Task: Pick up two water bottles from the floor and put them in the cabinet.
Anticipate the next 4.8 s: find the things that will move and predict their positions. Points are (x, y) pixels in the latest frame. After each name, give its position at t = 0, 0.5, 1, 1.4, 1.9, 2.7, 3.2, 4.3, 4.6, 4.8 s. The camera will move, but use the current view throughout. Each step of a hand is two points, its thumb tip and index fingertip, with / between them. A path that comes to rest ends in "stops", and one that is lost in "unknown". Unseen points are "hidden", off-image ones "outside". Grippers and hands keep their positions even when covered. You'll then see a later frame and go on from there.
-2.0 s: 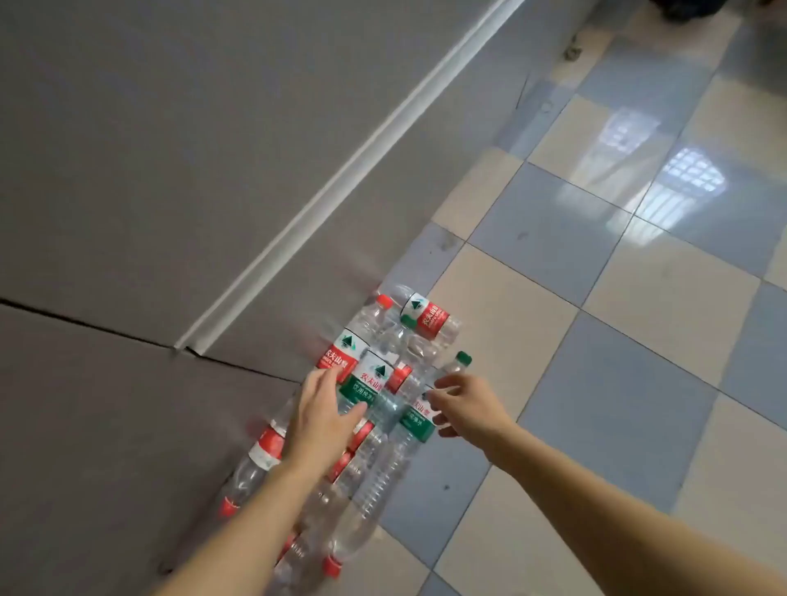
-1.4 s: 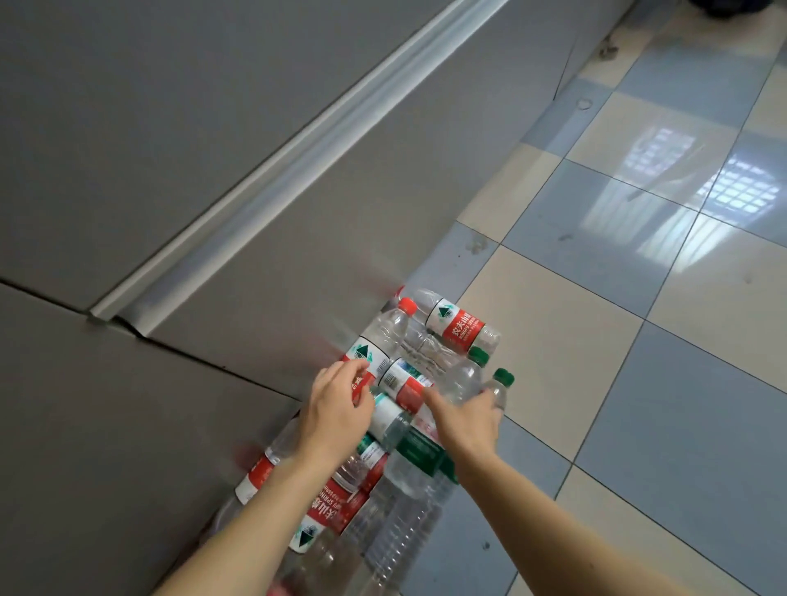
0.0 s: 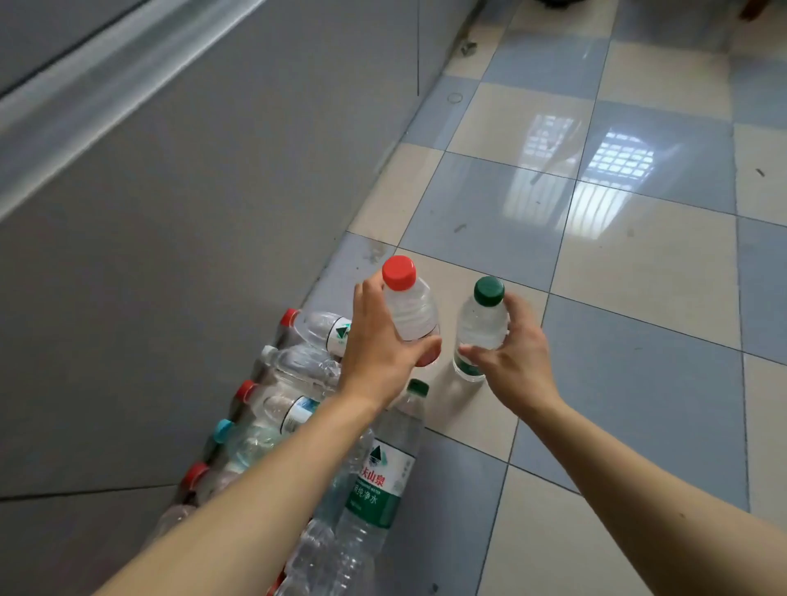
green-capped water bottle with green label: (480, 332) (488, 337) (491, 307) hidden hidden hidden hidden hidden hidden hidden
red-capped water bottle with red label: (409, 310) (430, 330) (413, 289) hidden hidden hidden hidden hidden hidden hidden
left hand: (445, 338)/(392, 281) (459, 355)/(423, 300) (450, 320)/(413, 272) unknown
right hand: (457, 347)/(487, 293) (463, 363)/(501, 313) (467, 343)/(486, 288) unknown

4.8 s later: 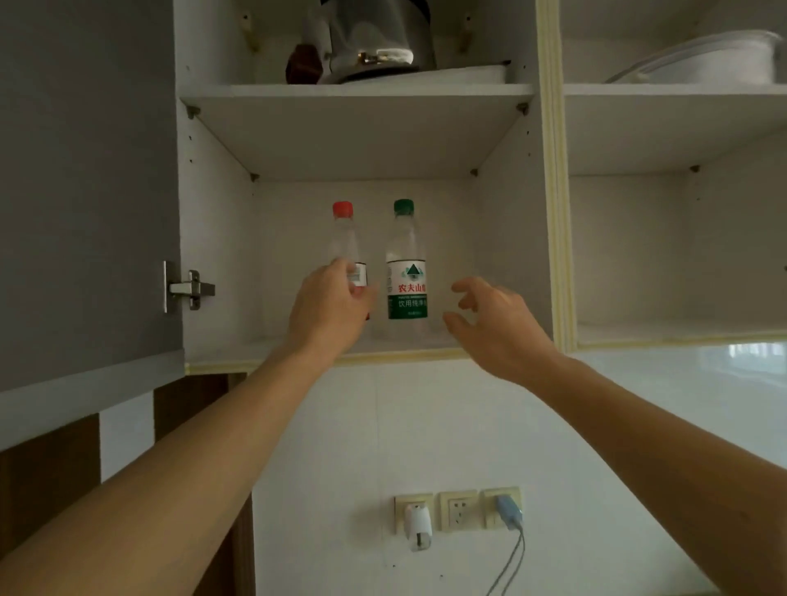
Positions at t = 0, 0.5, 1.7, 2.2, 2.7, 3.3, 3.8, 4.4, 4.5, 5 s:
left hand: (372, 282)/(355, 274) outside unknown
right hand: (446, 310)/(452, 283) outside unknown

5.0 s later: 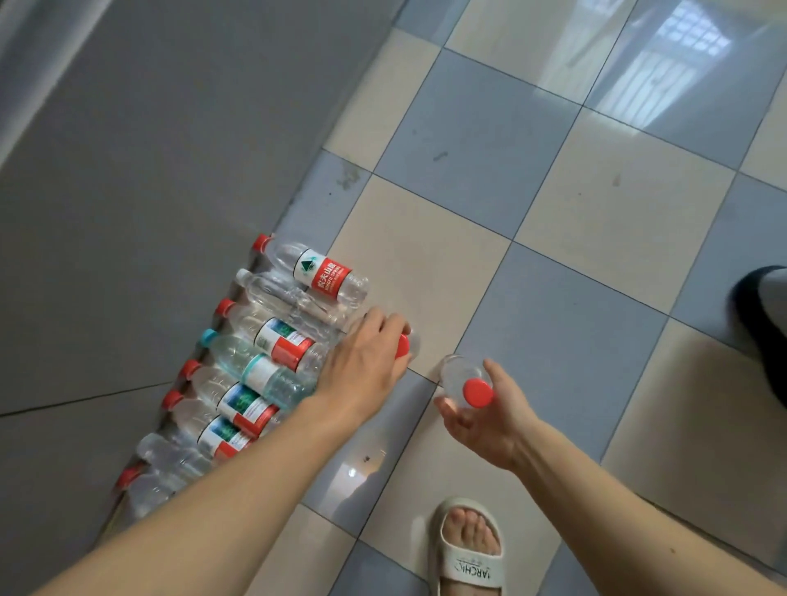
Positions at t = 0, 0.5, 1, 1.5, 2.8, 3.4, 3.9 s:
red-capped water bottle with red label: (466, 381) (468, 380) (462, 356) hidden hidden hidden hidden
red-capped water bottle with red label: (403, 344) (398, 342) (372, 336) hidden hidden hidden hidden
left hand: (411, 348)/(401, 328) (414, 372)/(395, 318) (403, 362)/(377, 327) unknown
right hand: (477, 363)/(450, 379) (447, 408)/(481, 343) (426, 379)/(450, 342) unknown

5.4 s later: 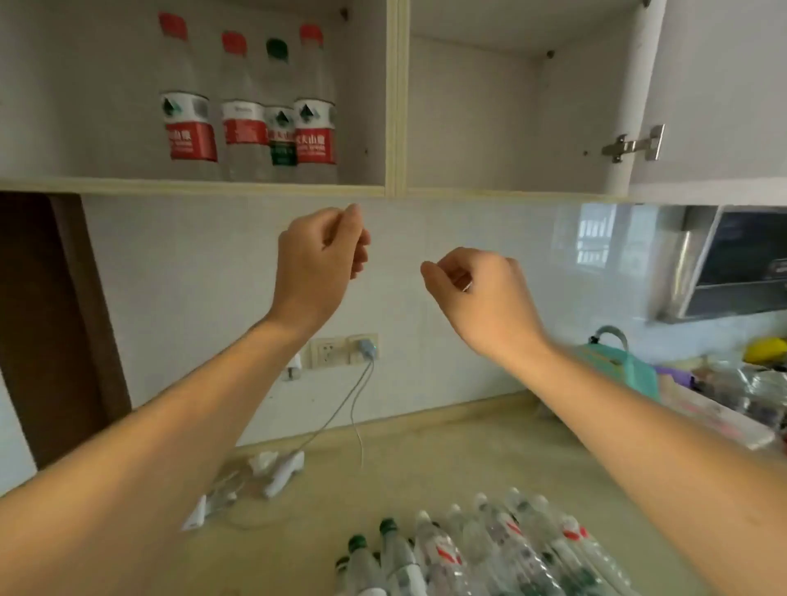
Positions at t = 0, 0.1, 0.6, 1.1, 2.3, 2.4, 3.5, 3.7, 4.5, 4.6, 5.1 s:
left hand: (350, 207)/(364, 246) (401, 280)/(411, 324) outside outside outside outside outside outside outside outside outside
right hand: (429, 265)/(439, 294) (473, 332)/(504, 370) outside outside outside outside outside outside outside outside outside

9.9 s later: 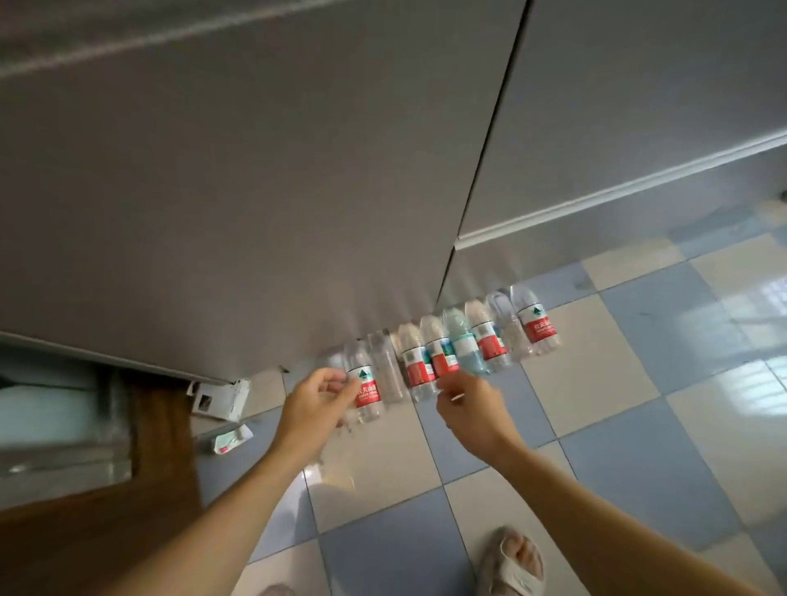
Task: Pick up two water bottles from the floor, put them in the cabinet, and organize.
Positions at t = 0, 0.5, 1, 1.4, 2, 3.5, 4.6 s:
red-capped water bottle with red label: (364, 383) (364, 383) (349, 424) (341, 430) (311, 399) hidden hidden
white-capped clear bottle: (387, 366) (387, 366) (380, 399) (369, 406) (363, 373) hidden hidden
left hand: (356, 379)/(349, 379) (368, 382)/(340, 368) (359, 433)/(333, 410) (351, 423)/(331, 411) (336, 395)/(306, 391) unknown
right hand: (445, 397)/(433, 392) (383, 367)/(377, 345) (377, 401)/(375, 369) (358, 401)/(364, 394) (357, 391)/(359, 362) unknown

